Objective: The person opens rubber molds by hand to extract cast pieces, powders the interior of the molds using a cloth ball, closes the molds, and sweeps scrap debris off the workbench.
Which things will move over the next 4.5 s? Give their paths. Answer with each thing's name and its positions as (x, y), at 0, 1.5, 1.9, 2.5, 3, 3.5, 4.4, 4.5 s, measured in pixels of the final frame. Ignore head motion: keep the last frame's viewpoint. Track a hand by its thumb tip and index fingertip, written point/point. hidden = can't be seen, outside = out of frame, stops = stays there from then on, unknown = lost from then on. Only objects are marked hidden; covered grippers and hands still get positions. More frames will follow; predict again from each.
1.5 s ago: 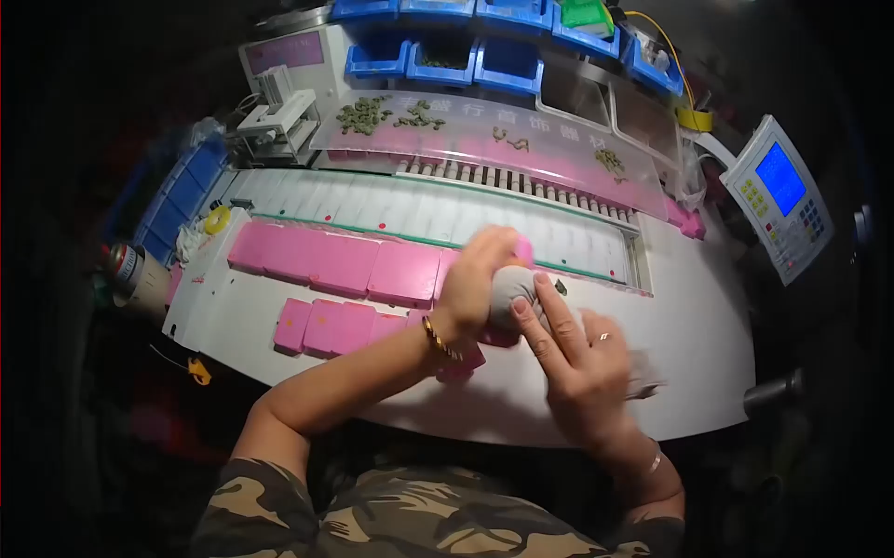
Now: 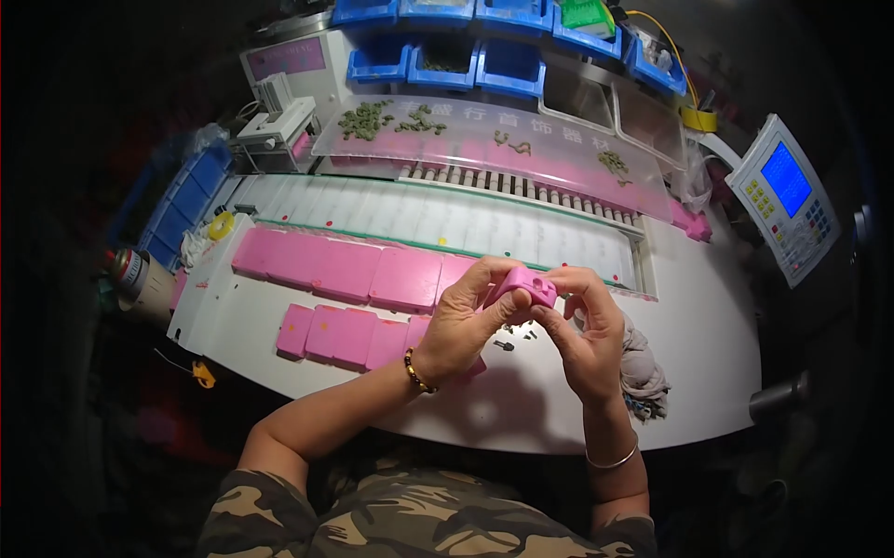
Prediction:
pink rubber mold: (528, 289) (395, 184) stops
pink rubber mold: (474, 367) (462, 352) (444, 357) (474, 374) (479, 360) (466, 358) (539, 330) (536, 294)
left hand: (521, 294)/(528, 280) (456, 263)/(448, 230) (454, 303)/(455, 283) (485, 388)/(485, 360) (483, 383)/(488, 359) (451, 375)/(437, 322) (533, 350)/(561, 290) (531, 342)/(550, 256)
right hand: (535, 314)/(544, 286) (458, 379)/(466, 323) (452, 393)/(445, 327) (730, 270)/(752, 249) (790, 279)/(795, 265) (791, 269)/(794, 254) (545, 319)/(539, 280) (523, 304)/(538, 258)

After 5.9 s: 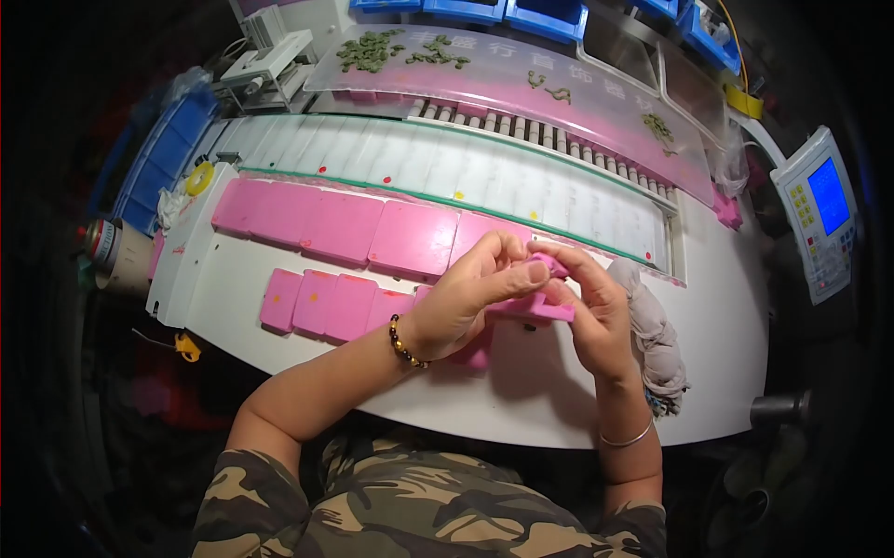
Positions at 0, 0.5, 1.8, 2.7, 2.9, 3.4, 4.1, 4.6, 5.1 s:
pink rubber mold: (536, 290) (491, 302) (497, 319) (496, 310) (500, 317) (512, 328) (498, 346) (498, 337) (493, 335)
green wax cast piece: hidden (496, 284) (537, 263) (525, 249) (533, 259) (546, 276) (543, 281) (612, 219) (672, 134)
left hand: (535, 266)/(530, 258) (501, 245)/(501, 265) (530, 286)/(530, 290) (524, 275)/(516, 280) (528, 281)/(525, 278) (529, 301)/(523, 297) (533, 310)/(526, 310) (538, 297)/(534, 290) (535, 287)/(530, 287)
right hand: (543, 291)/(536, 249) (498, 324)/(569, 220) (539, 308)/(544, 310) (541, 305)/(547, 298) (549, 287)/(550, 271) (542, 295)/(546, 257) (544, 292)/(539, 268) (610, 231)/(616, 210) (676, 120)/(679, 116)

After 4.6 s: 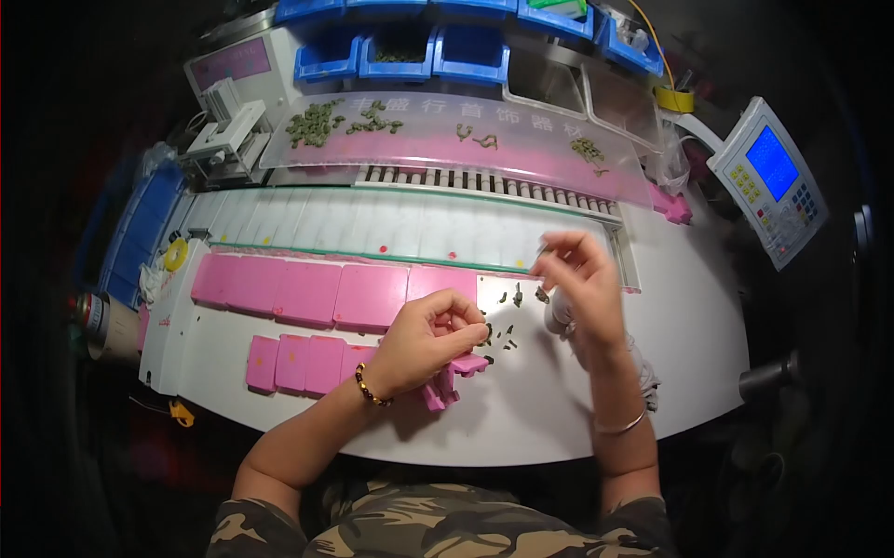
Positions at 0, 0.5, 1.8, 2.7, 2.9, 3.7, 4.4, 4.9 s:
cloth powder ball: (629, 356) (629, 356) (629, 356) (634, 314) (525, 389) (497, 403) (531, 388) (604, 433)
pink rubber mold: (454, 372) (446, 369) (514, 368) (463, 354) (478, 329) (427, 343) (392, 313) (467, 351)
green wax cast piece: (541, 251) (604, 151) hidden hidden hidden hidden hidden hidden
left hand: (483, 332)/(479, 327) (478, 324)/(475, 324) (486, 277)/(528, 321) (456, 288)/(483, 302) (465, 286)/(486, 287) (407, 275)/(443, 285) (355, 259)/(398, 265) (465, 325)/(478, 309)
right hand: (540, 262)/(544, 242) (605, 137)/(608, 133) (505, 406)/(490, 378) (642, 338)/(651, 281) (539, 394)/(505, 366) (509, 414)/(466, 391) (551, 389)/(512, 359) (490, 365)/(495, 318)

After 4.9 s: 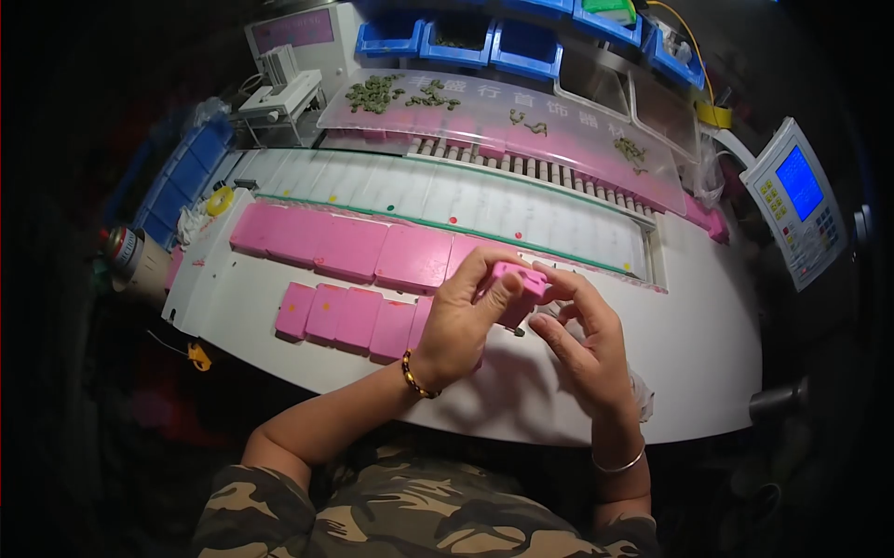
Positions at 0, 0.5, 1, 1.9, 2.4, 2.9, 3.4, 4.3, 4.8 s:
pink rubber mold: (518, 286) (534, 307) (539, 298) (392, 172) (273, 159) stops
row of small pink molds: (700, 214) (700, 214) (700, 214) (700, 214) (700, 214) (700, 214) (695, 212) (711, 284) (694, 343)
left hand: (512, 275)/(522, 267) (524, 316)/(529, 293) (514, 301)/(493, 271) (413, 182)/(395, 165) (594, 265)/(594, 229) (667, 239)/(673, 207) (667, 209)/(666, 192) (680, 289)/(682, 276) (656, 352)/(655, 336)
right hand: (528, 322)/(538, 278) (535, 326)/(549, 307) (541, 308)/(553, 284) (676, 308)/(692, 288) (698, 275)/(721, 268) (708, 238)/(737, 238) (712, 223)/(727, 220) (729, 290)/(739, 283) (719, 349)/(733, 335)

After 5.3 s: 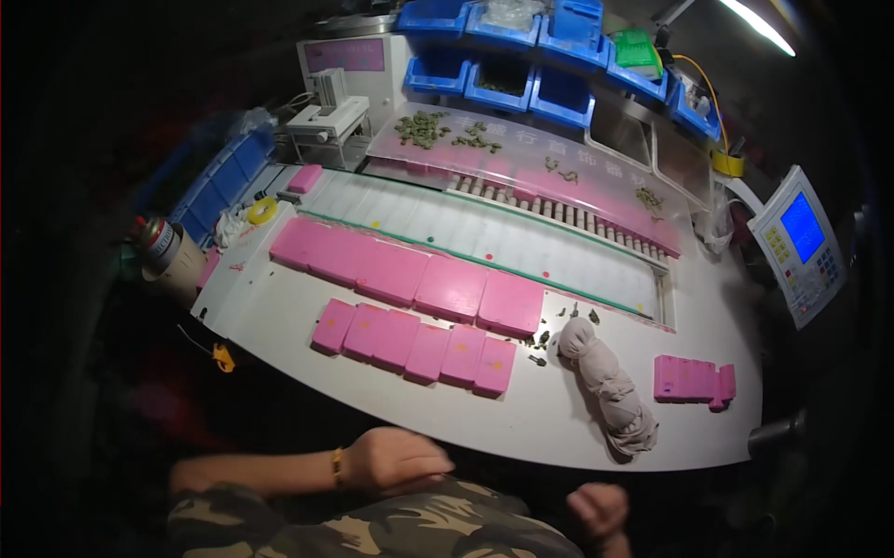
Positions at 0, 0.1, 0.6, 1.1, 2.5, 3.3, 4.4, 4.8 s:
left hand: (439, 476)/(446, 465) (368, 472)/(371, 466) (351, 503)/(350, 498) (353, 497)/(354, 497) (344, 469)/(345, 473) outside outside outside
right hand: (584, 499)/(590, 490) (548, 514)/(559, 504) (557, 490)/(557, 502) (554, 484)/(555, 496) (556, 486)/(559, 495) outside outside outside

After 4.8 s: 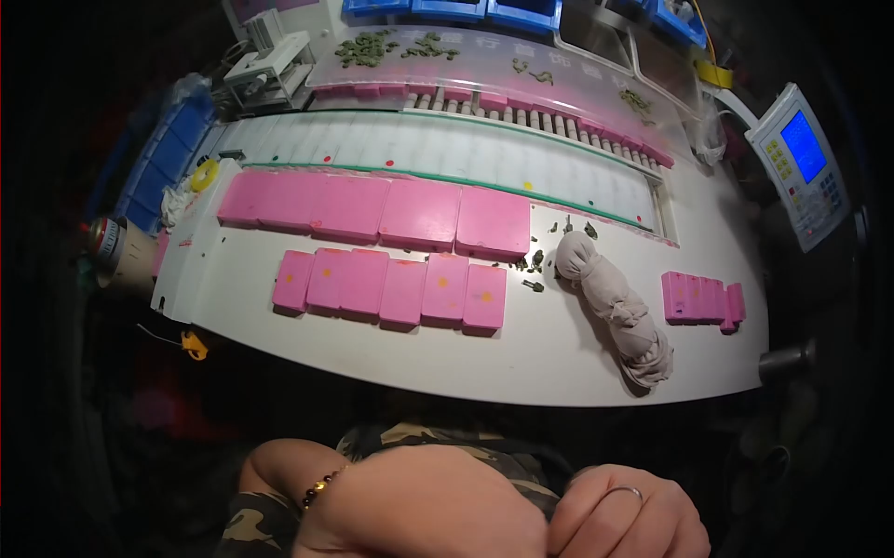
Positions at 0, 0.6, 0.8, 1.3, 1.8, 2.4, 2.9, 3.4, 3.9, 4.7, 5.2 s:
pink rubber mold: (485, 297) (485, 297) (485, 297) (485, 297) (485, 297) (485, 297) (485, 297) (482, 296) (513, 332) (524, 301) (477, 294)
right hand: outside outside outside outside outside outside outside (480, 343)/(484, 268) (502, 372)/(529, 284) (564, 307)/(565, 267) (465, 366)/(483, 331)

